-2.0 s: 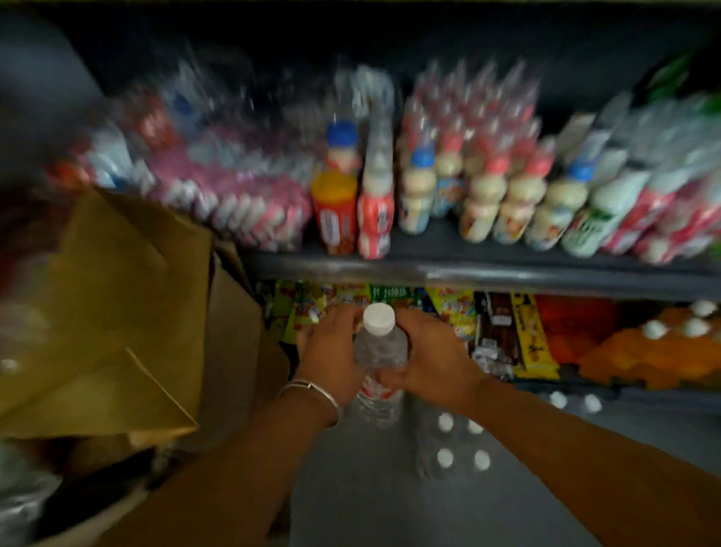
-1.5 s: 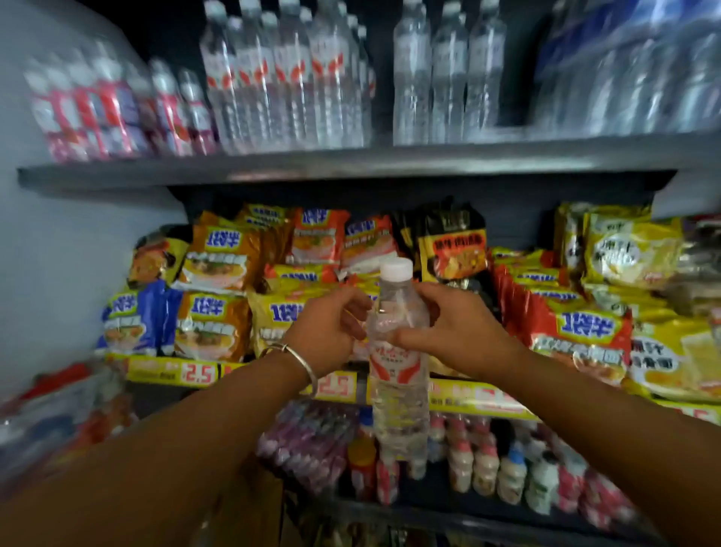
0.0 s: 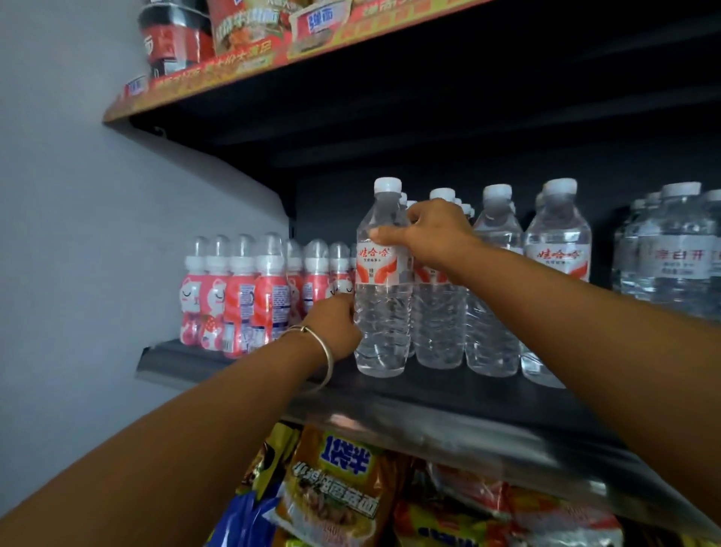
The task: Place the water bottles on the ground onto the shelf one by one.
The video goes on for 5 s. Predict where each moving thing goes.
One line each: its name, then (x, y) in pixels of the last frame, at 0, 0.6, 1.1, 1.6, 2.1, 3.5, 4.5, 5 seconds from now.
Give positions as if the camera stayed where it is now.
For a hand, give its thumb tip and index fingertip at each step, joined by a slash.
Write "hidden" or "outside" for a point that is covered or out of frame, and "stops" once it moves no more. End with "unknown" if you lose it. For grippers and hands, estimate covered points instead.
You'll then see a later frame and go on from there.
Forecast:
water bottle with red-and-white Wahaha label: hidden hidden hidden hidden hidden outside hidden (500, 250)
left hand: (358, 323)/(362, 315) (354, 315)/(356, 301) (387, 353)/(383, 299) outside outside outside outside (412, 323)/(425, 311)
right hand: (368, 231)/(395, 237) (365, 230)/(390, 235) (426, 307)/(423, 253) outside outside outside unknown

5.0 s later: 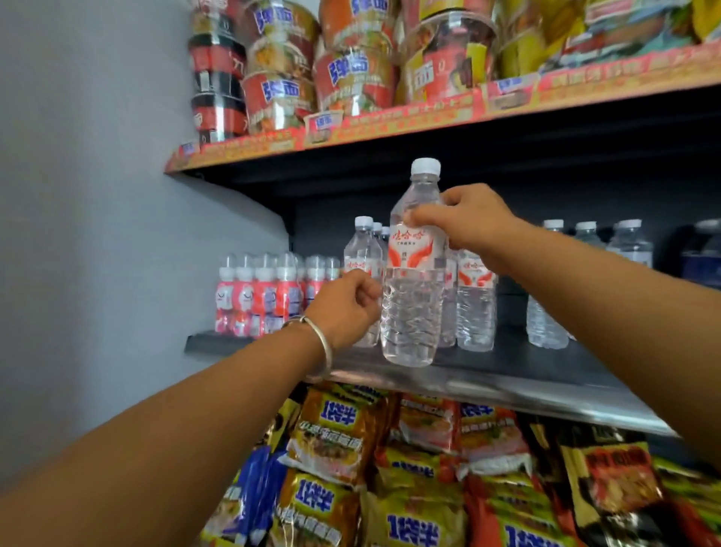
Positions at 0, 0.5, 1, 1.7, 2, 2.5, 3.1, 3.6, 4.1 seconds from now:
water bottle with red-and-white Wahaha label: (415, 265) (398, 276) stops
left hand: (376, 301)/(382, 295) (379, 315)/(375, 307) (381, 322)/(378, 315) (400, 347)/(403, 336) (466, 495)/(464, 470) outside outside outside outside
right hand: (401, 218)/(426, 225) (385, 245)/(400, 244) (384, 252)/(403, 248) (429, 314)/(419, 286) (513, 516)/(482, 478) outside outside outside outside

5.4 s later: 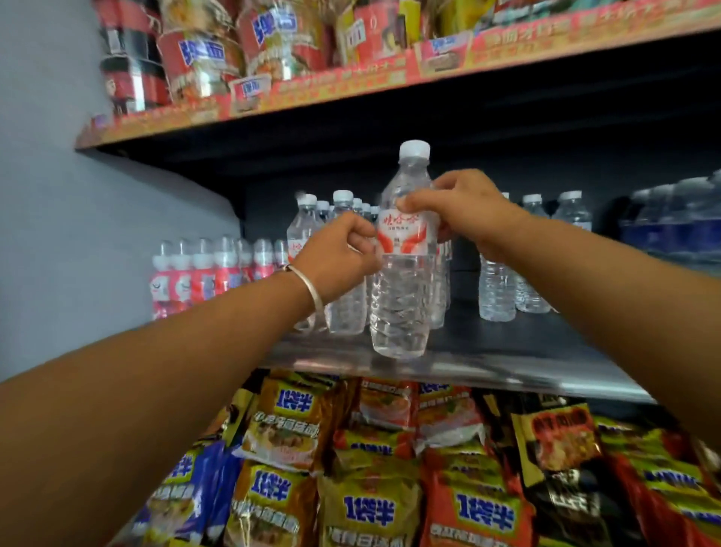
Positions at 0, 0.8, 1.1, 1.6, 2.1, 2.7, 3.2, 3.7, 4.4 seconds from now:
water bottle with red-and-white Wahaha label: (406, 252) (381, 263) stops
left hand: (382, 256)/(379, 236) (369, 280)/(362, 263) (372, 279)/(364, 263) (368, 283)/(367, 270) (443, 390)/(436, 354) outside outside outside outside
right hand: (394, 208)/(413, 209) (366, 236)/(388, 218) (369, 256)/(385, 222) (373, 251)/(393, 228) (483, 398)/(465, 351) outside outside outside outside

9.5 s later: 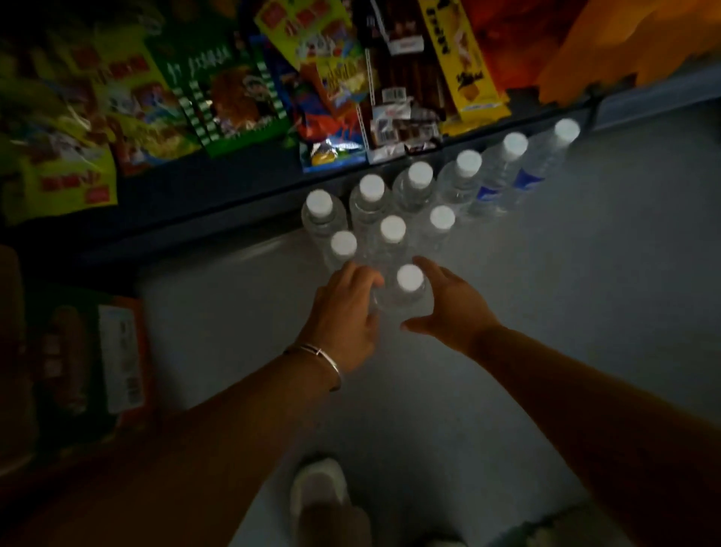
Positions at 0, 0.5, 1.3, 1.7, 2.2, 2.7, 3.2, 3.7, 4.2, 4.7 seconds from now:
right hand: (400, 326)/(413, 256) (386, 308)/(407, 263) unknown

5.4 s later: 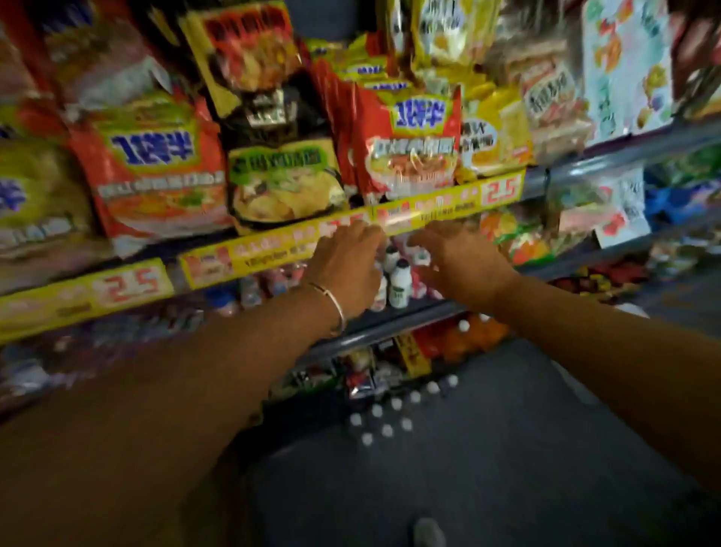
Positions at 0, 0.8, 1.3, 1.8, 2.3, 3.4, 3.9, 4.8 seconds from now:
water bottle with white Liangbaikai label: (406, 432) (406, 432) (407, 428) (421, 368) (373, 4) outside outside outside
left hand: (378, 264)/(382, 241) (397, 427)/(395, 409) (399, 426)/(399, 409) (412, 366)/(410, 338) (348, 95)/(334, 32) outside outside outside
right hand: (423, 272)/(418, 250) (406, 444)/(403, 414) (404, 435)/(407, 413) (411, 370)/(410, 348) (371, 15)/outside outside outside outside

